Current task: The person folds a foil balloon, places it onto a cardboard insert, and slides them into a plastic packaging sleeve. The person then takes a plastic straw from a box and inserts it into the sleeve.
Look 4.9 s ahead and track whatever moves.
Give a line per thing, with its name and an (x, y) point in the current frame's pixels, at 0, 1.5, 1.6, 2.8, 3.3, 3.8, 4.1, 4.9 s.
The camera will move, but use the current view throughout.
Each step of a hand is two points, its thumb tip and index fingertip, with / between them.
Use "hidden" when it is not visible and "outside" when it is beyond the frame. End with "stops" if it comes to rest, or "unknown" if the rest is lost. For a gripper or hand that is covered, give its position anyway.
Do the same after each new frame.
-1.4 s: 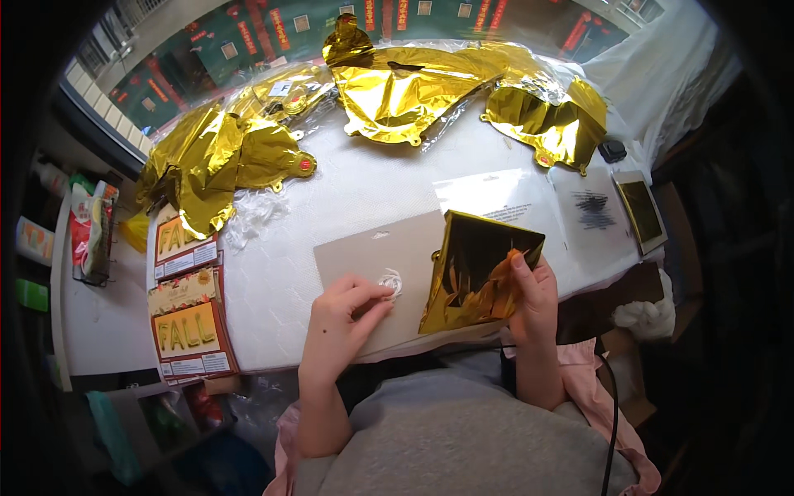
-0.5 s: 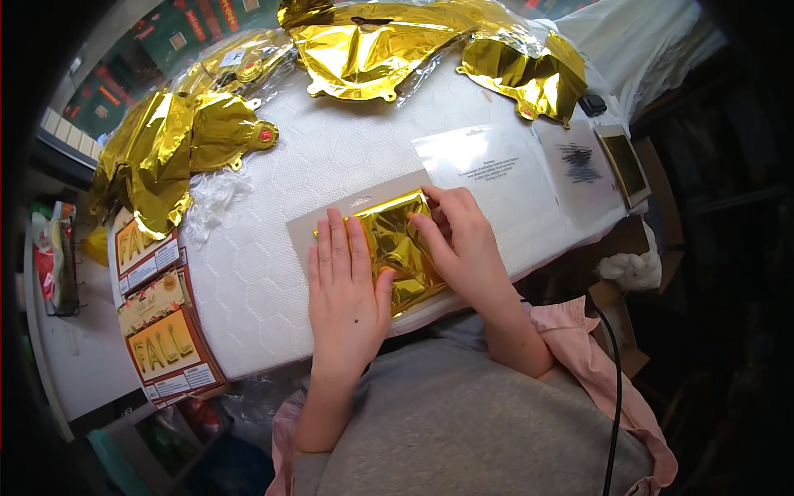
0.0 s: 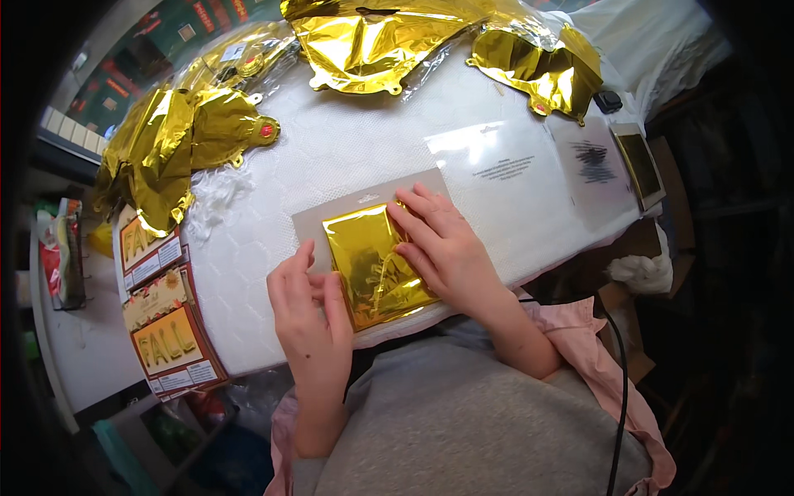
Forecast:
folded gold foil balloon: (382, 263) (384, 253) (385, 252) (395, 248) (398, 256) (390, 263) (387, 264) (394, 262)
left hand: (346, 279)/(317, 236) (383, 261)/(343, 212) (390, 258)/(340, 207) (405, 269)/(339, 210) (396, 271)/(340, 216) (383, 278)/(352, 212) (403, 270)/(381, 215) (402, 273)/(376, 216)
right hand: (402, 247)/(393, 206) (384, 268)/(372, 210) (385, 267)/(372, 210) (446, 208)/(441, 182) (417, 221)/(409, 190) (407, 250)/(400, 202) (425, 242)/(418, 203) (446, 222)/(439, 215)

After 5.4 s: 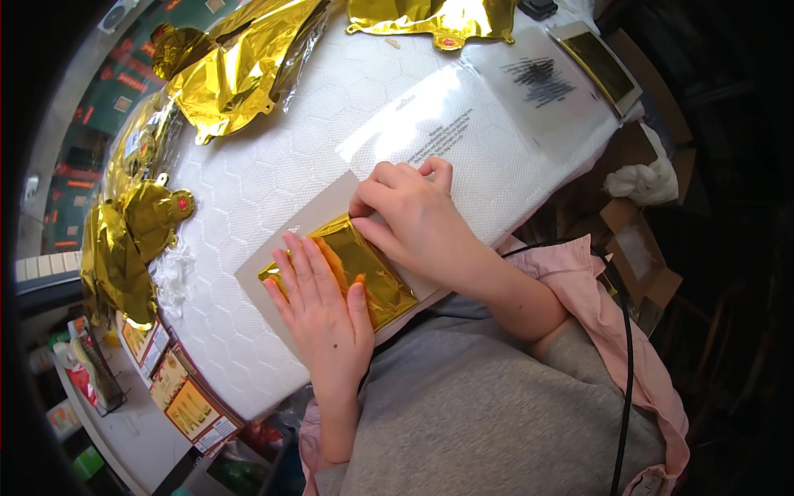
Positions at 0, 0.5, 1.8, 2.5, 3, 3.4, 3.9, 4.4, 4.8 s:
folded gold foil balloon: (342, 274) (341, 276) (341, 278) (341, 277) (342, 274) (335, 276) (330, 273) stops
right hand: (361, 218)/(364, 215) (358, 215)/(364, 213) (340, 226)/(351, 221) (347, 218)/(354, 207) (376, 219)/(372, 212) (360, 254)/(377, 248) (356, 238)/(361, 227) (359, 209)/(352, 213) (350, 222)/(346, 220)

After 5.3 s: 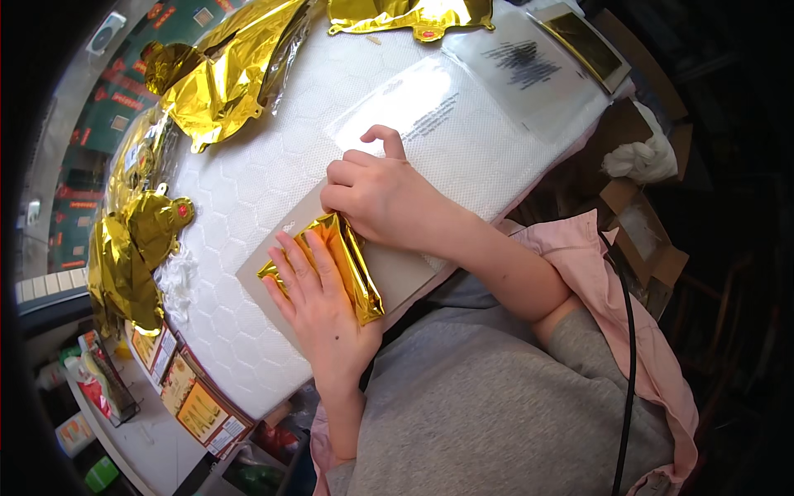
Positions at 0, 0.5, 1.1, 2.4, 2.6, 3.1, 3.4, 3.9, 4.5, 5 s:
folded gold foil balloon: (328, 270) (338, 272) (337, 273) (334, 272) (336, 268) (336, 267) (338, 268) (345, 294) (345, 299) (352, 299)
grey cardboard insert: (335, 263) (335, 263) (335, 263) (335, 263) (335, 263) (335, 263) (337, 262) (343, 280) (354, 279) (355, 277)
right hand: (340, 205)/(337, 205) (343, 212)/(338, 210) (336, 199)/(333, 195) (351, 276)/(332, 210) (358, 252)/(335, 192) (404, 308)/(370, 251) (428, 297)/(392, 266) (415, 330)/(420, 317) (413, 349)/(424, 329) (420, 248)/(398, 233)

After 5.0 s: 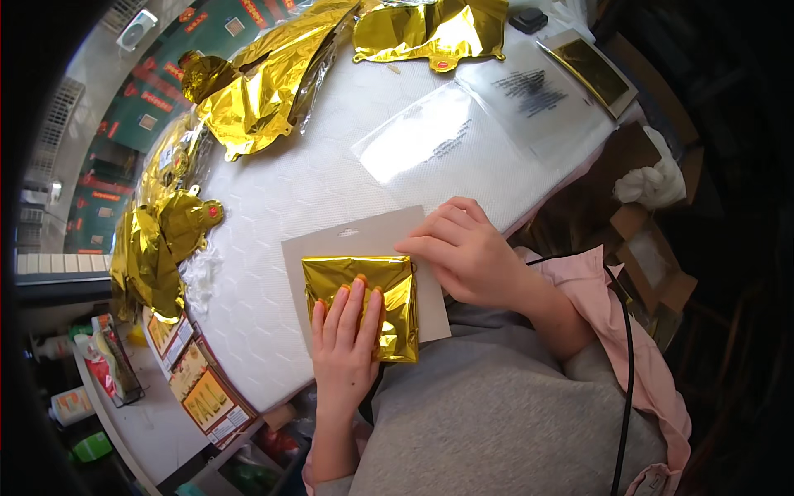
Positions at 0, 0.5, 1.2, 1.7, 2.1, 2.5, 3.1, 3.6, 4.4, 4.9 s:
folded gold foil balloon: (362, 308) (359, 306) (360, 306) (359, 308) (361, 305) (358, 302) (359, 298) (381, 344) (397, 339) (395, 334)
grey cardboard insert: (367, 288) (365, 286) (364, 284) (366, 284) (368, 282) (364, 281) (366, 280) (398, 334) (414, 326) (408, 323)
clear plastic sleeve with warning text: (437, 150) (437, 150) (437, 150) (437, 150) (437, 150) (437, 150) (436, 148) (386, 194) (400, 196) (417, 206)
left hand: (368, 334)/(373, 291) (364, 334)/(363, 287) (365, 331)/(363, 287) (361, 335)/(360, 287) (362, 336)/(362, 284) (373, 330)/(381, 287) (371, 329)/(381, 283) (395, 370)/(404, 345) (402, 372)/(424, 339) (406, 362)/(424, 330)
right hand: (426, 262)/(407, 248) (411, 259)/(399, 252) (377, 265)/(386, 247) (360, 266)/(373, 256) (365, 257)/(370, 243) (434, 245)/(422, 237) (470, 191)/(457, 170) (415, 237)/(398, 208) (407, 247)/(397, 233) (435, 275)/(422, 247)

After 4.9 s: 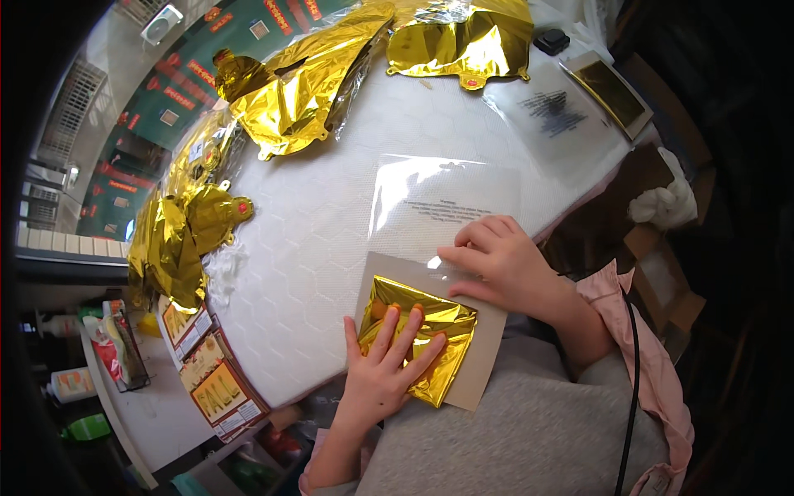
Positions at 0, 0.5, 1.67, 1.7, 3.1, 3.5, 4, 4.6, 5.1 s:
folded gold foil balloon: (414, 339) (412, 336) (422, 323) (423, 323) (431, 317) (431, 309) (437, 286) (431, 278) (449, 242)
grey cardboard insert: (427, 329) (427, 323) (435, 314) (435, 315) (442, 308) (444, 301) (447, 277) (443, 269) (462, 236)
clear plastic sleeve with warning text: (443, 217) (440, 219) (445, 225) (444, 226) (455, 216) (458, 212) (470, 199) (474, 195) (468, 210)
left hand: (422, 367)/(442, 336) (423, 362)/(440, 331) (423, 361)/(446, 318) (424, 362)/(447, 318) (434, 362)/(461, 314) (434, 358)/(462, 307) (433, 322)/(467, 291) (430, 350)/(440, 333) (445, 310)/(451, 291)
right hand: (458, 283)/(447, 255) (495, 282)/(492, 272) (487, 294)/(470, 280) (489, 295)/(471, 281) (455, 276)/(434, 253) (449, 291)/(417, 245) (457, 264)/(427, 230) (454, 272)/(424, 224) (447, 284)/(415, 236)

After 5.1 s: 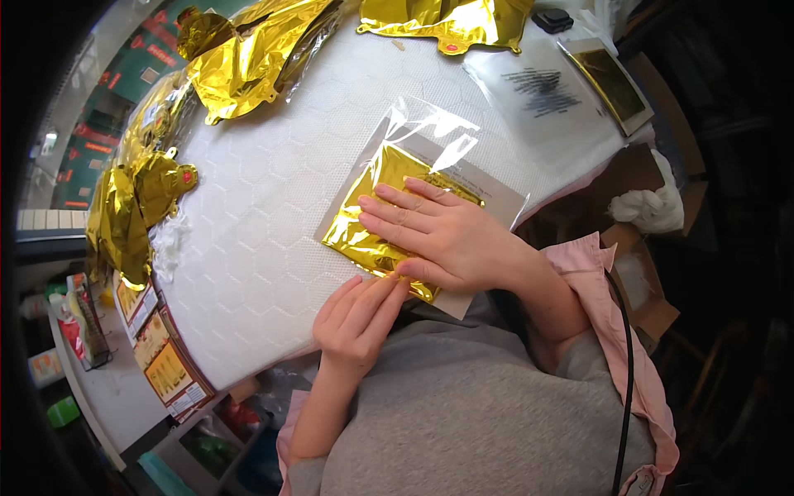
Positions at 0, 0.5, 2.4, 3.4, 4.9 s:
folded gold foil balloon: (403, 223) (375, 209) (307, 230) stops
grey cardboard insert: (418, 218) (387, 203) (311, 215) stops
clear plastic sleeve with warning text: (428, 188) (389, 199) (313, 211) stops
left hand: (394, 300)/(402, 279) (383, 295)/(381, 279) (335, 293)/(315, 255) (331, 291)/(310, 252) (294, 287)/(278, 251)
right hand: (397, 271)/(364, 215) (385, 305)/(335, 251) (359, 63)/(363, 51) (371, 49)/(402, 28) (577, 363)/(572, 364)

